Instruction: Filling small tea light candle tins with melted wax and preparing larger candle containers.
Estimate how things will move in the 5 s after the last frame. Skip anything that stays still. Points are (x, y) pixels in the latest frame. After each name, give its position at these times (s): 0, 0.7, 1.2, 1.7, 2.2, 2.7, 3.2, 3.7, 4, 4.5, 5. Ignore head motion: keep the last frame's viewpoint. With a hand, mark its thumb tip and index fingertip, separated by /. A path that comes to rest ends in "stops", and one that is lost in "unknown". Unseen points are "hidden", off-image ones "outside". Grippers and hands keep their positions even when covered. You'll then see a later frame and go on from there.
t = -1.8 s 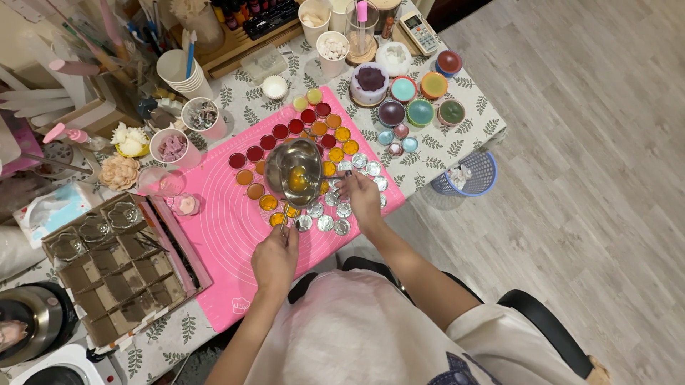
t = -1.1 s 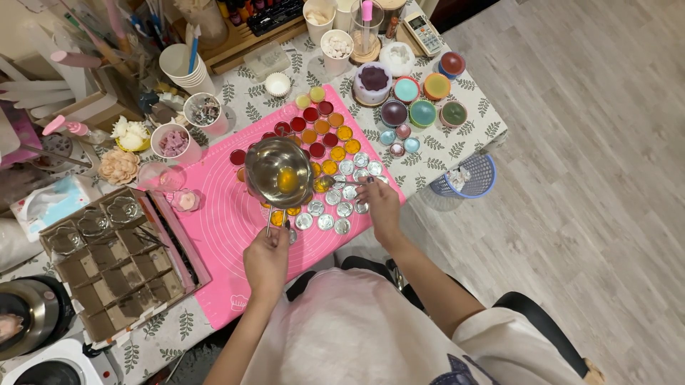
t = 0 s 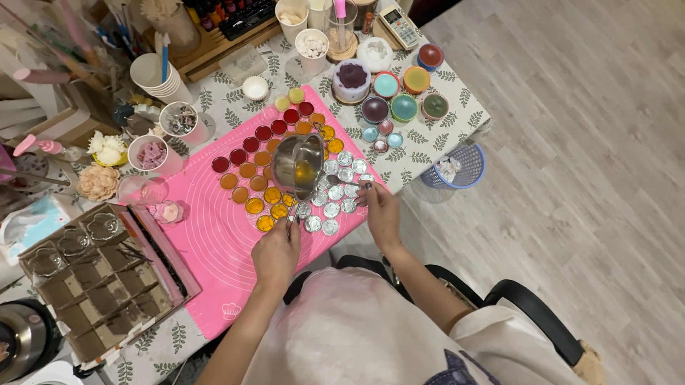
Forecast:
stainless steel wax melting pot: (299, 167) (307, 166) (314, 165) (318, 164) (317, 164) (313, 162) (310, 161) (304, 161) (289, 166) (161, 228) outside
small metal spoon: (347, 183) (346, 183) (348, 182) (348, 183) (347, 184) (347, 185) (341, 192) (336, 196) (334, 197) (272, 195) (203, 201)
left hand: (295, 225)/(289, 228) (297, 224)/(290, 226) (299, 224)/(291, 228) (295, 224)/(289, 227) (295, 224)/(288, 228) (296, 224)/(289, 226) (297, 221)/(290, 224) (294, 221)/(286, 219) (286, 229)/(280, 231) (169, 302)/(206, 305) outside
right hand: (369, 187)/(359, 183) (367, 190)/(359, 184) (370, 189)/(362, 183) (365, 194)/(356, 185) (363, 195)/(355, 185) (357, 198)/(352, 186) (350, 205)/(344, 193) (344, 210)/(338, 199) (345, 210)/(338, 196) (318, 189)/(307, 188) (250, 176)/(238, 182)

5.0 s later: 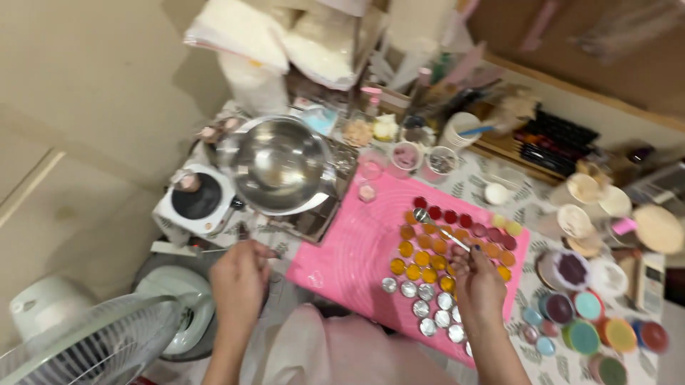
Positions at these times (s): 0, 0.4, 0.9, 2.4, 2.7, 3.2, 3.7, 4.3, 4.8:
stainless steel wax melting pot: (278, 166) (138, 165) (290, 182) (282, 164) stops
small metal spoon: (439, 229) (371, 196) (333, 176) (375, 158) (374, 154) (376, 155) (367, 158) stops
left hand: (246, 243)/(269, 257) (137, 247)/(171, 264) (248, 226)/(263, 251) (236, 207)/(223, 193) (235, 202)/(235, 199) (234, 189)/(234, 185) (138, 194)/(136, 189) (183, 195)/(154, 178) (270, 226)/(238, 201)
right hand: (478, 251)/(464, 243) (418, 223)/(407, 215) (398, 208)/(387, 201) (395, 162)/(391, 162) (392, 167)/(393, 161) (396, 168)/(398, 161) (397, 178)/(414, 172) (407, 201)/(410, 197) (406, 205)/(407, 202)

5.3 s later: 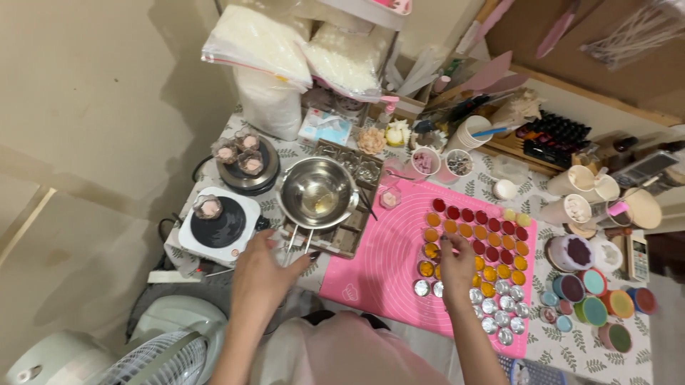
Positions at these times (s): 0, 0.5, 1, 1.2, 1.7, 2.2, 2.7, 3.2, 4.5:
stainless steel wax melting pot: (318, 194) (319, 197) (286, 198) (291, 195) (303, 182) (300, 186) (301, 198) (292, 205) (337, 185)
left hand: (308, 262)/(269, 232) (311, 264)/(278, 242) (276, 256)/(275, 266) (282, 255)/(275, 269) (285, 246)/(281, 261) (287, 249)/(284, 263) (289, 264)/(286, 278) (283, 272)/(282, 286) (315, 252)/(313, 267)
right hand: (445, 240)/(446, 236) (419, 223)/(421, 214) (480, 278)/(478, 272) (535, 319)/(531, 313) (529, 347)/(522, 337) (532, 341)/(525, 333) (526, 330)/(520, 323) (486, 312)/(480, 294) (574, 365)/(626, 371)

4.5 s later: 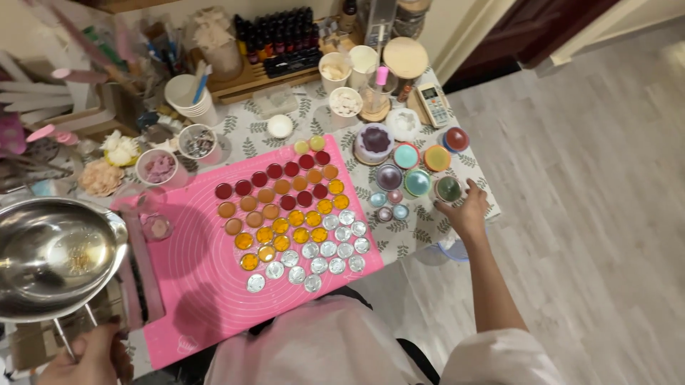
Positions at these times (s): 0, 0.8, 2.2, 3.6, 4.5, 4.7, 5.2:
stainless steel wax melting pot: (53, 258) (97, 231) (43, 279) outside outside stops
paper cup of dark green wax: (448, 189) (462, 185) (291, 214) outside outside outside outside
left hand: (112, 329)/(122, 345) (131, 312)/(138, 322) (153, 324)/(157, 344) (88, 362)/(101, 372) outside outside outside
right hand: (436, 206)/(470, 180) (439, 197)/(471, 176) (342, 193)/(362, 156) (220, 270)/(225, 222) (60, 364)/(27, 304) outside outside

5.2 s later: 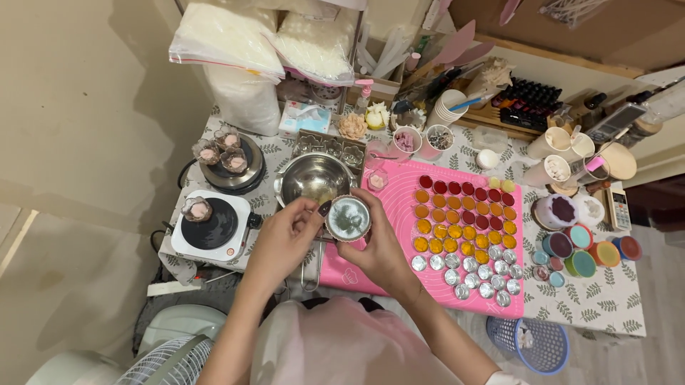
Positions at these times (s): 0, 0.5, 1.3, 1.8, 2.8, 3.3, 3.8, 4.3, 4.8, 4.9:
paper cup of dark green wax: (348, 218) (344, 219) (345, 219) (353, 204) (347, 190) (349, 194) (347, 196) (344, 200) (347, 199) (349, 200)
left hand: (321, 214)/(317, 212) (316, 215)/(315, 209) (316, 211)/(316, 211) (323, 203)/(324, 205) (322, 181)/(317, 189) (322, 185)/(317, 182) (318, 186)/(317, 186) (319, 184)/(316, 193) (318, 191)/(321, 197) (320, 192)/(322, 196)
right hand: (340, 244)/(352, 190) (339, 247)/(348, 194) (340, 248)/(347, 195) (353, 236)/(358, 178) (346, 221)/(355, 156) (352, 224)/(354, 161) (354, 226)/(350, 164) (349, 232)/(342, 170) (349, 231)/(345, 174) (347, 234)/(345, 176)

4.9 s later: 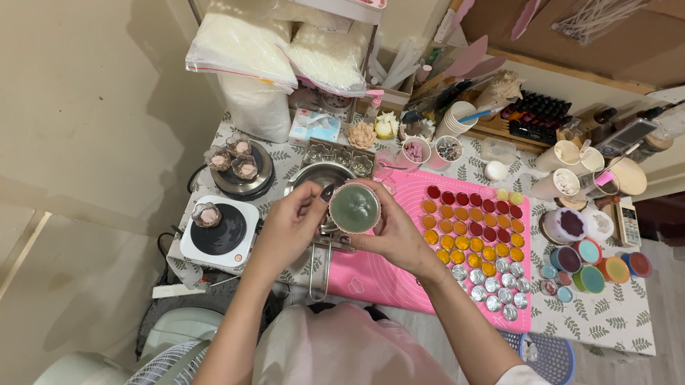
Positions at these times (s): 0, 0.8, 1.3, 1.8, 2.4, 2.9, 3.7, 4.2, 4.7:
paper cup of dark green wax: (354, 207) (359, 209) (361, 211) (354, 208) (352, 202) (335, 202) (337, 204) stops
left hand: (325, 198)/(327, 203) (329, 201)/(325, 200) (332, 208)/(330, 213) (324, 201)/(326, 207) (363, 243)/(347, 192) (348, 231)/(327, 187) (349, 225)/(317, 182) stops
right hand: (351, 241)/(351, 184) (354, 240)/(356, 184) (358, 240)/(357, 188) (355, 242)/(350, 185) (348, 233)/(362, 168) (366, 216)/(359, 191) (375, 202)/(362, 193) (375, 202)/(366, 200) (376, 203)/(365, 204)

